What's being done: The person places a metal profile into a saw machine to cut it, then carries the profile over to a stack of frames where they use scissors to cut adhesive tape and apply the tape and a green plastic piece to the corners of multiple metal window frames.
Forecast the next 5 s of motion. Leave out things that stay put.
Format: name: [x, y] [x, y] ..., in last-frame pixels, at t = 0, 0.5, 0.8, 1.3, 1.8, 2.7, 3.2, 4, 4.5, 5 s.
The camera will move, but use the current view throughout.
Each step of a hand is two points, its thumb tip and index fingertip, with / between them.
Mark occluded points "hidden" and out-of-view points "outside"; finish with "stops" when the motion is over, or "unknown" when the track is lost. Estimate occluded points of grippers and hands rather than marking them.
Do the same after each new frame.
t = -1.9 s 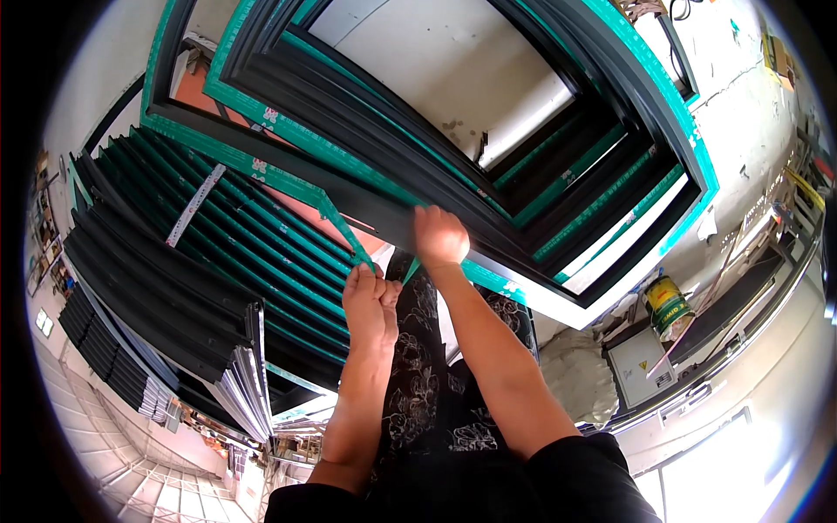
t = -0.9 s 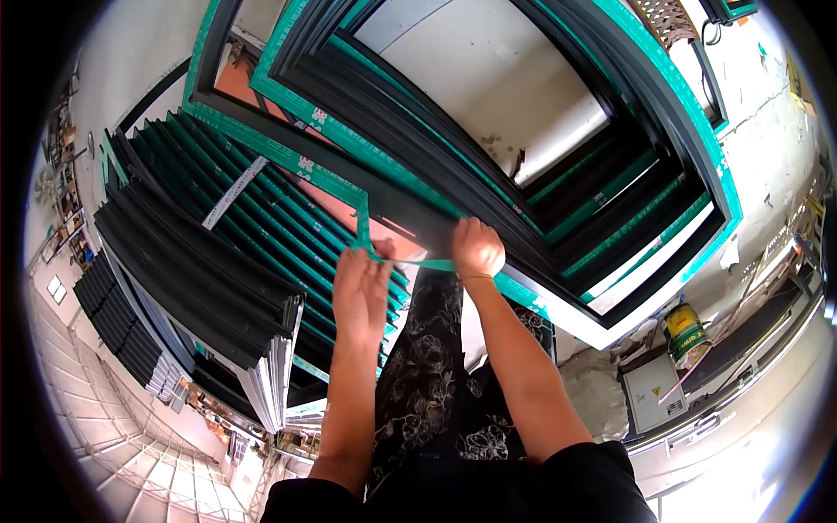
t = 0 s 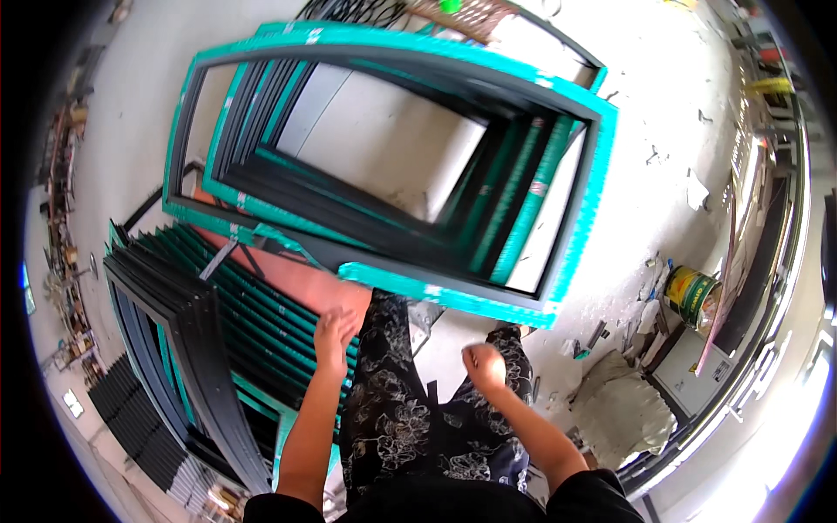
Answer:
black window frame with green film: [386, 170] [386, 170] [386, 170] [386, 170] [386, 170] [386, 170] [386, 170] [386, 170] [368, 162] [391, 149]
yellow-handled scissors: hidden hidden outside outside outside outside outside outside [368, 39] [378, 59]
left hand: [337, 312]/[341, 310] [600, 376]/[599, 373] [543, 313]/[532, 315] [608, 237]/[591, 238] [664, 82]/[656, 98] outside [564, 1]/[562, 4] [460, 17]/[446, 31] [465, 55]/[452, 72] [470, 38]/[466, 64]
right hand: [466, 352]/[471, 355] [634, 403]/[632, 404] [636, 349]/[631, 347] [695, 246]/[693, 248] [681, 45]/[679, 46] outside outside outside [374, 47]/[354, 60] [385, 56]/[362, 70]

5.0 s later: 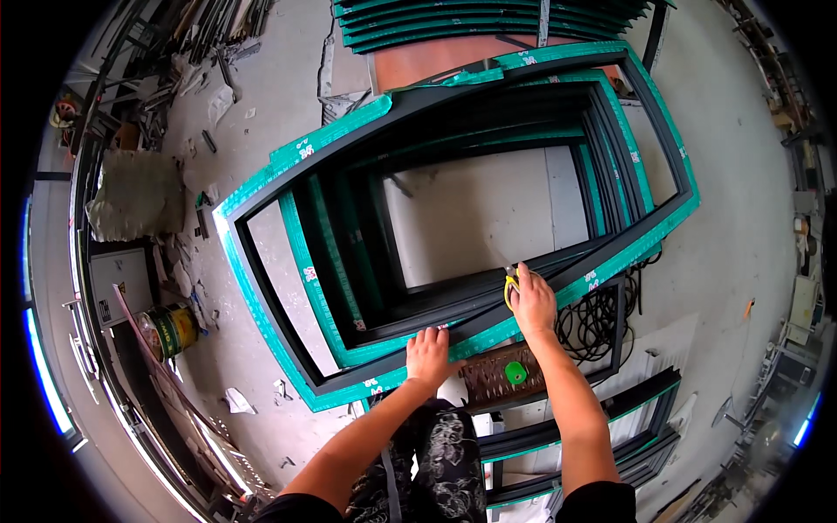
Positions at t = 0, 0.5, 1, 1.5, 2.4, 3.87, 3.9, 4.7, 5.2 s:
black window frame with green film: [458, 216] [469, 202] [481, 202] [464, 212] [464, 212] [464, 212] [464, 212] [434, 232] [459, 259]
yellow-handled scissors: [510, 282] [518, 266] [535, 257] [507, 104] [414, 121] [509, 381] [512, 380] [504, 375] [504, 375]
bright green tape roll: [515, 373] [515, 373] [515, 373] [515, 373] [515, 373] [515, 373] [515, 373] [522, 365] [551, 378]
strip of green protective film: [451, 81] [451, 81] [458, 72] [443, 64] [341, 63] [454, 210] stops
left hand: [459, 358]/[443, 332] [432, 135]/[426, 119] [453, 81]/[445, 79] [447, 59]/[440, 65] [333, 59]/[338, 65] [412, 287]/[414, 269] [411, 297]/[414, 279] [458, 360]/[453, 329] [480, 381]/[470, 351]
right hand: [515, 290]/[523, 264] [508, 292]/[518, 267] [512, 295]/[520, 271] [506, 118]/[516, 94] [421, 133]/[428, 116] [505, 387]/[514, 379] [506, 385]/[513, 377] [515, 363]/[524, 364] [545, 384]/[557, 377]

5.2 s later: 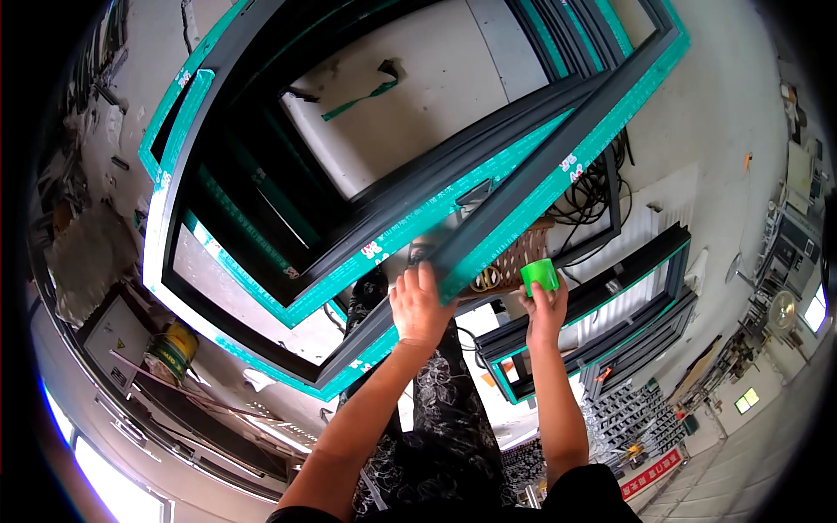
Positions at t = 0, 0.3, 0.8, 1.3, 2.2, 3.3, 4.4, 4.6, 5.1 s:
black window frame with green film: [386, 150] [384, 148] [446, 170] stops
bright green tape roll: [539, 277] [497, 307] [434, 363] [487, 300] [521, 283] [475, 223] [476, 233] [524, 278] [533, 278]
left hand: [450, 297]/[425, 265] [449, 317]/[445, 279] [427, 357]/[429, 349] [395, 273]/[392, 270] [452, 275]/[447, 272] [483, 238]/[463, 214] [495, 241]/[478, 226] [535, 293]/[513, 253] [483, 250]/[482, 231]
right hand: [533, 284]/[548, 269] [489, 331]/[508, 287] [454, 377]/[431, 334] [500, 290]/[486, 291] [531, 262]/[507, 268] [494, 224]/[476, 217] [496, 254]/[529, 241] [520, 289]/[519, 277] [546, 260]/[527, 264]

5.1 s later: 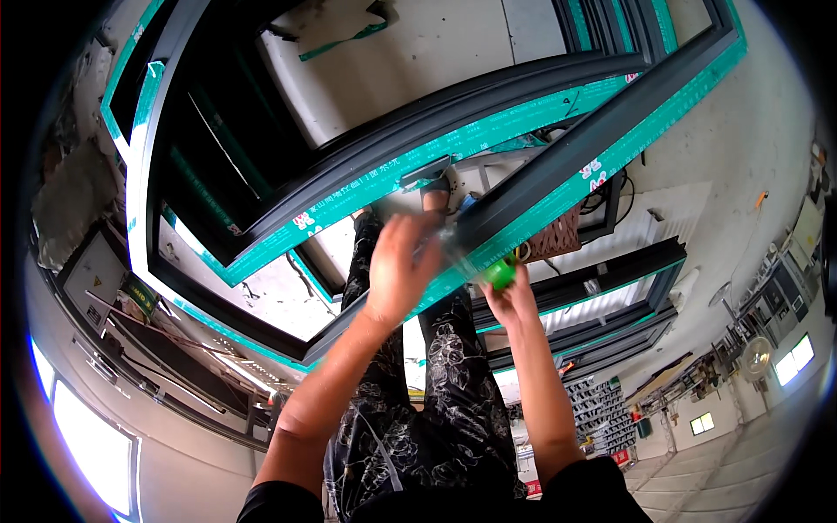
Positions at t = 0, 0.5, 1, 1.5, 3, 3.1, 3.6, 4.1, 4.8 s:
bright green tape roll: [498, 273] [404, 239] [484, 297] [418, 209] [458, 379] [478, 352] [401, 354] [232, 283] [209, 17]
left hand: [433, 243]/[435, 220] [430, 254]/[395, 207] [479, 323]/[480, 268] [428, 232]/[405, 194] [466, 278]/[473, 245] [460, 297]/[471, 263] [371, 348]/[365, 333] [151, 295]/[141, 291] [209, 21]/[186, 4]
right hand: [517, 258]/[495, 256] [470, 206]/[455, 213] [510, 294]/[481, 288] [439, 205]/[452, 200] [444, 388]/[462, 332] [504, 345]/[488, 303] [421, 318]/[395, 288] [219, 256]/[225, 244] [234, 1]/[219, 15]

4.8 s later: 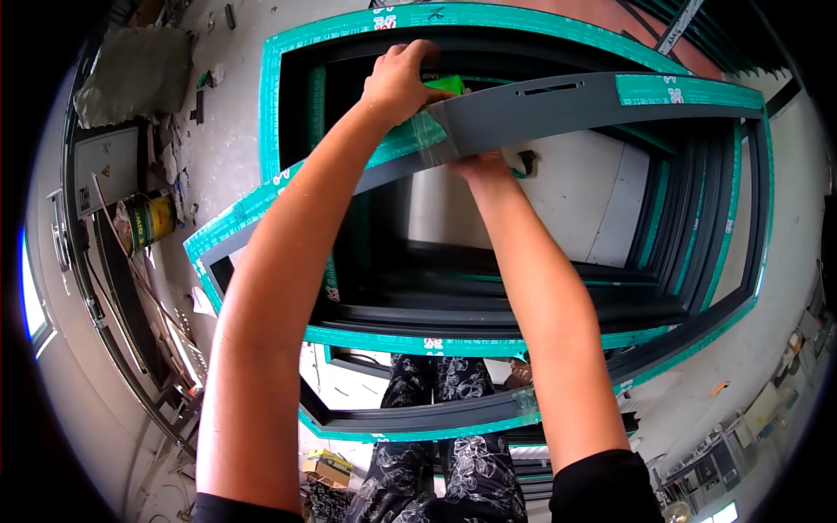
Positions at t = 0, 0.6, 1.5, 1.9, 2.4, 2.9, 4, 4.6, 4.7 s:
bright green tape roll: [445, 88] [439, 84] [450, 197] [453, 93] [373, 76] [469, 184] [474, 230] [422, 443] [465, 475]
left hand: [447, 96]/[435, 47] [450, 103]/[423, 82] [447, 222]/[453, 166] [443, 92]/[442, 59] [400, 72]/[365, 56] [428, 102]/[420, 73] [433, 212]/[413, 184] [444, 156]/[445, 173] [436, 160]/[441, 179]
right hand: [473, 96]/[452, 96] [461, 182]/[466, 175] [483, 178]/[445, 181] [478, 102]/[461, 100] [473, 168]/[447, 183] [487, 166]/[469, 165] [475, 212]/[469, 207] [424, 448]/[414, 418] [459, 493]/[446, 461]

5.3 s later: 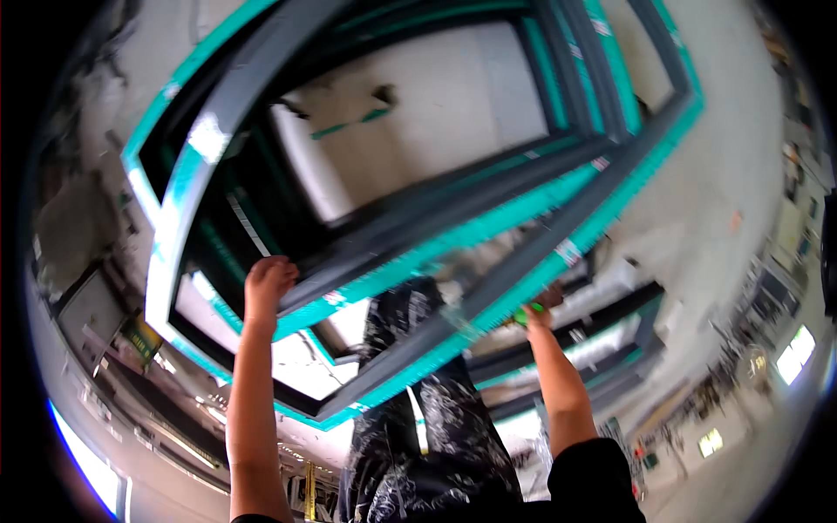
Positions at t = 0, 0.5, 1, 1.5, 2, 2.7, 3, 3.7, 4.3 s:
black window frame with green film: [405, 177] [417, 172] [398, 157] [418, 42] [613, 190] [575, 434] [486, 485] [426, 508] [453, 506]
bright green tape roll: [528, 312] [532, 296] stops
left hand: [278, 264]/[284, 259] [202, 116]/[205, 128] [157, 128]/[166, 129] [64, 351]/[76, 300] unknown
right hand: [520, 302]/[534, 297] [529, 305]/[523, 296] [510, 286]/[512, 278] [476, 353]/[460, 334] [444, 415]/[423, 378] [473, 475]/[463, 450] outside/[475, 508] outside outside

